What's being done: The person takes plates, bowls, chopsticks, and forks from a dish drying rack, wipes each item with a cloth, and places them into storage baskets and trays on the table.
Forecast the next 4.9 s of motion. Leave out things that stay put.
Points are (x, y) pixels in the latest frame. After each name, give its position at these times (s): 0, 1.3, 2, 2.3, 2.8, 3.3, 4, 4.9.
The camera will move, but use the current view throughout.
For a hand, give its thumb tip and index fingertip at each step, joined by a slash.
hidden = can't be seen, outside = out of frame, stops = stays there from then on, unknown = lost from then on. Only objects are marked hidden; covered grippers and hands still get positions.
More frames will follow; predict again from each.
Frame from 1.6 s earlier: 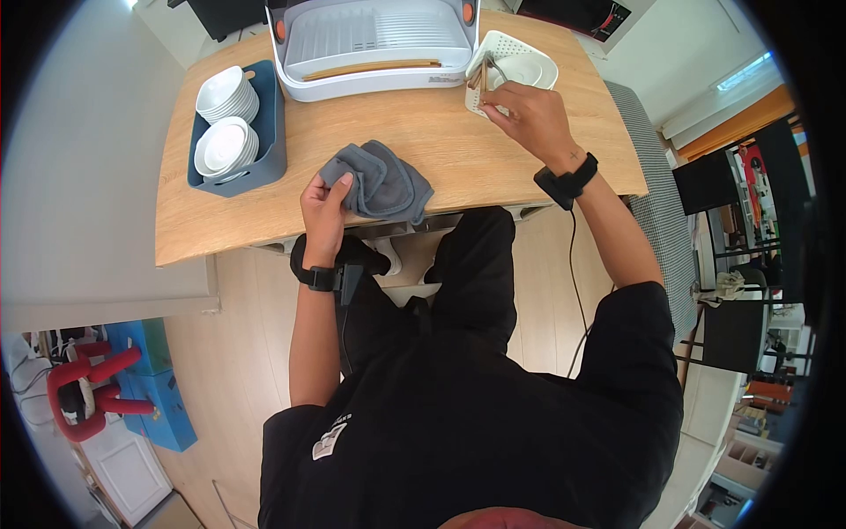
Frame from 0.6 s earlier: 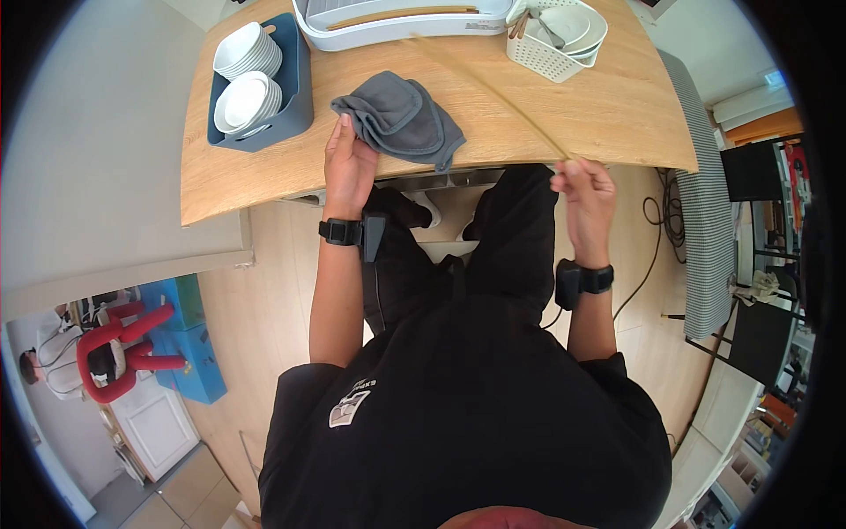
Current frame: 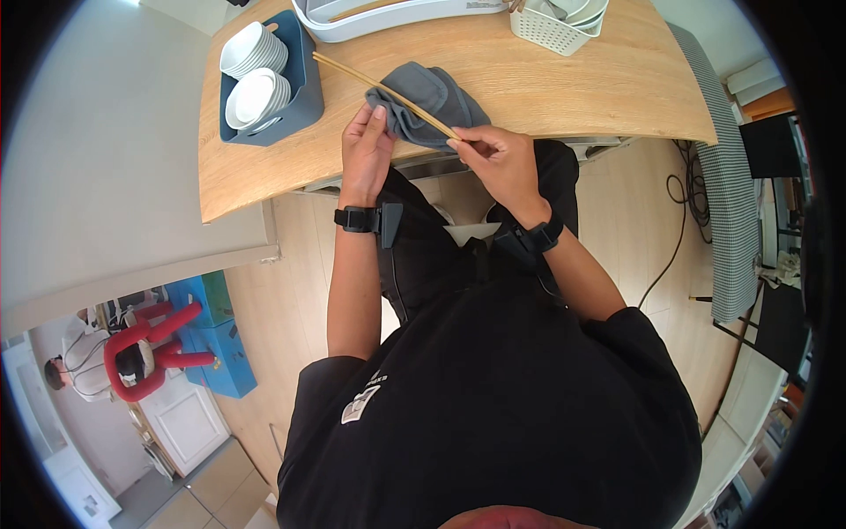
pair of light wooden chopsticks: (389, 91) (464, 126) (424, 119) (406, 112) (406, 122) (403, 117) (390, 97) (471, 119)
left hand: (378, 106)/(389, 93) (377, 107)/(380, 92) (384, 110)/(387, 93) (386, 110)/(391, 93) (388, 110)/(393, 97) (381, 106)/(388, 94) (400, 109)/(400, 96) (384, 104)/(384, 91)
right hand: (457, 143)/(457, 133) (534, 157)/(532, 151) (501, 157)/(494, 161) (478, 159)/(470, 175) (468, 170)/(459, 188) (462, 174)/(466, 148) (447, 143)/(443, 139) (552, 144)/(544, 137)

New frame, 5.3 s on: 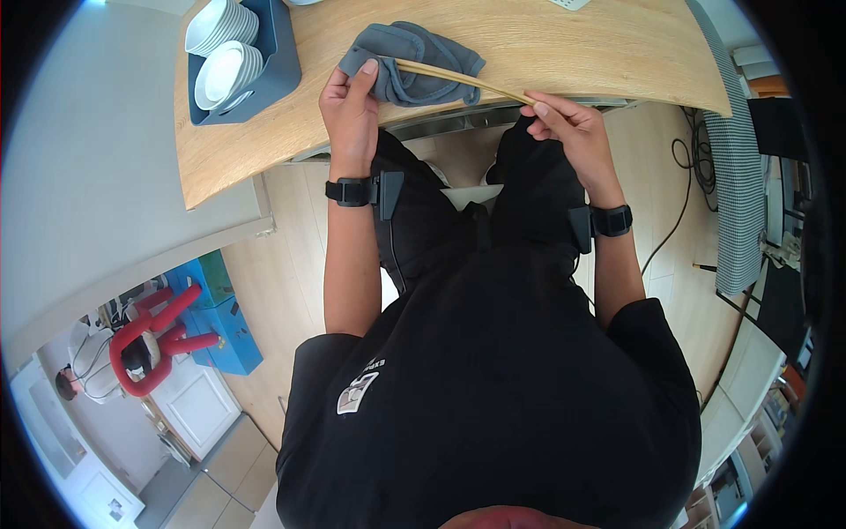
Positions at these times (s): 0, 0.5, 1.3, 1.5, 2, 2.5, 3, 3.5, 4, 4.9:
pair of light wooden chopsticks: (455, 77) (360, 58) (456, 74) (471, 72) (471, 74) (477, 73) (477, 74) (474, 78) (466, 74) (534, 7)
left hand: (364, 64)/(367, 49) (382, 68)/(381, 58) (365, 68)/(367, 54) stops
right hand: (541, 105)/(528, 91) (450, 93)/(450, 82) (540, 100)/(533, 91) (562, 100)/(553, 90) (568, 95)/(554, 87) (586, 90)/(567, 85) (578, 94)/(562, 69) (548, 106)/(542, 82) (557, 97)/(553, 85) (610, 83)/(600, 76)

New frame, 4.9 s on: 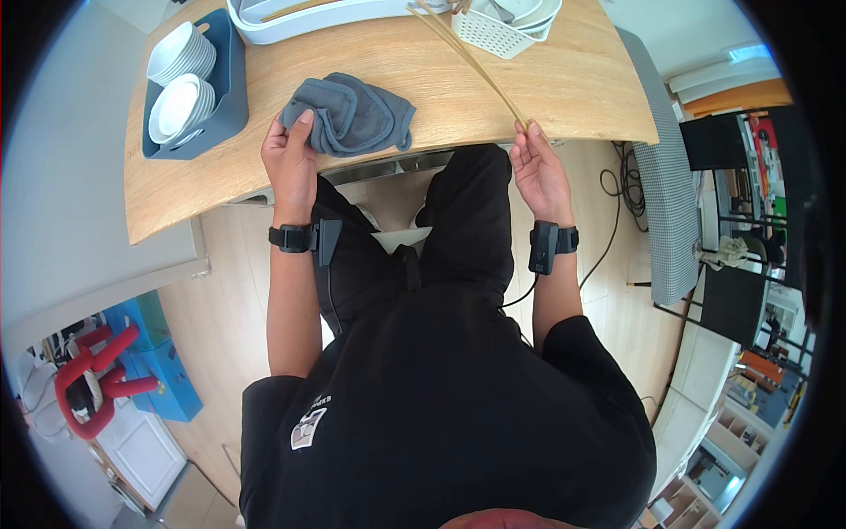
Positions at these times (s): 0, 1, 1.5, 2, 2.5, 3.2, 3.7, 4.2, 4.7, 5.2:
pair of light wooden chopsticks: (472, 60) outside outside hidden hidden hidden hidden hidden hidden hidden
pair of brown and tan wooden chopsticks: hidden hidden hidden outside outside (549, 3) (319, 82) (284, 88) stops
right hand: (537, 128)/(528, 121) outside outside (465, 12)/outside (454, 19)/(471, 11) (621, 42)/(620, 40) (396, 103)/(395, 89) (351, 135)/(352, 120) (380, 120)/(383, 110) (372, 108)/(381, 100)

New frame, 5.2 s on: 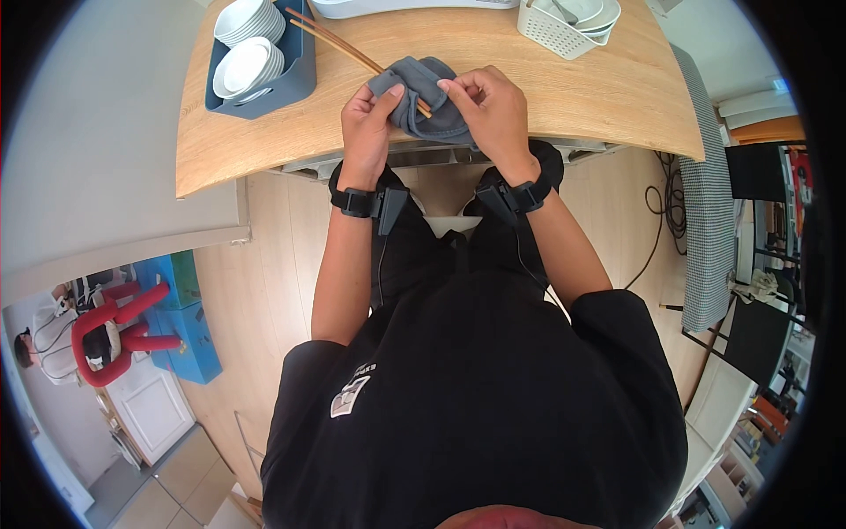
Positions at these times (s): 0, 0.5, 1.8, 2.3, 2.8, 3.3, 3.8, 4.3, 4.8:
pair of brown and tan wooden chopsticks: (362, 60) (359, 57) (426, 94) (394, 86) (396, 81) (391, 75) (380, 70) (444, 100) (476, 101)
right hand: (445, 88)/(453, 81) (425, 112)/(428, 98) (503, 152)/(502, 141) (465, 144)/(466, 126) (464, 135)/(466, 117) (458, 126)/(458, 116) (442, 124)/(442, 117) (526, 142)/(520, 137) (557, 135)/(550, 126)

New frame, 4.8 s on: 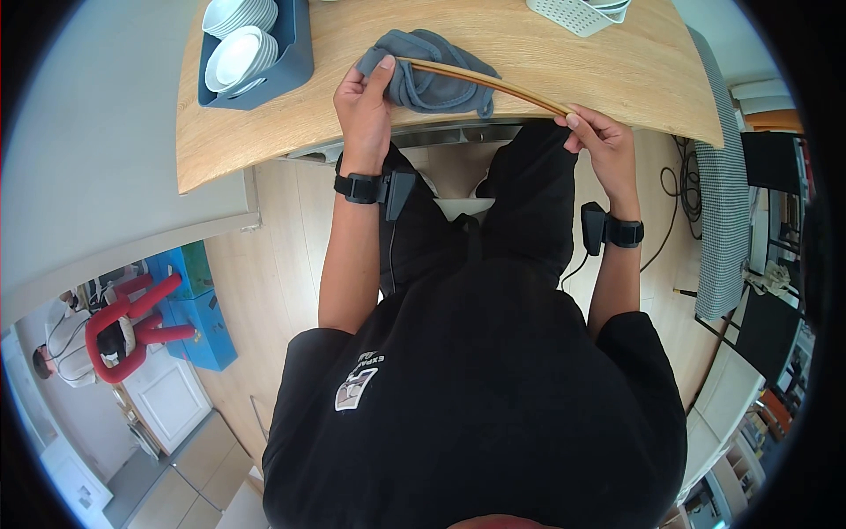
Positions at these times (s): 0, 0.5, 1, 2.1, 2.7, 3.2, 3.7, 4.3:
pair of brown and tan wooden chopsticks: (484, 79) (483, 76) (469, 79) (379, 58) (478, 3) (474, 9) outside outside
left hand: (385, 62)/(386, 50) (390, 63)/(387, 50) (392, 61)/(390, 52) (410, 70)/(404, 64) (404, 68)/(399, 54) stops
right hand: (571, 115)/(564, 106) (567, 107)/(561, 94) (553, 110)/(549, 100) (464, 87)/(465, 81) (543, 62)/(540, 54) (556, 56)/(555, 48) outside outside

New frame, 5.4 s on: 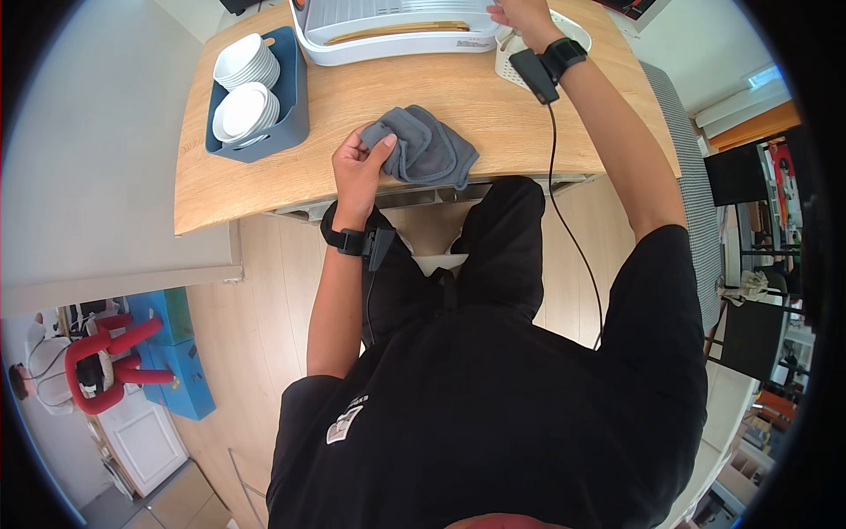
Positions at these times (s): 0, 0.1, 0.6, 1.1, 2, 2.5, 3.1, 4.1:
right hand: outside outside (293, 424)/(324, 401) (274, 440)/(301, 422) (288, 449)/(322, 429) (297, 462)/(331, 438) (271, 453)/(305, 430) (542, 128)/(574, 141)

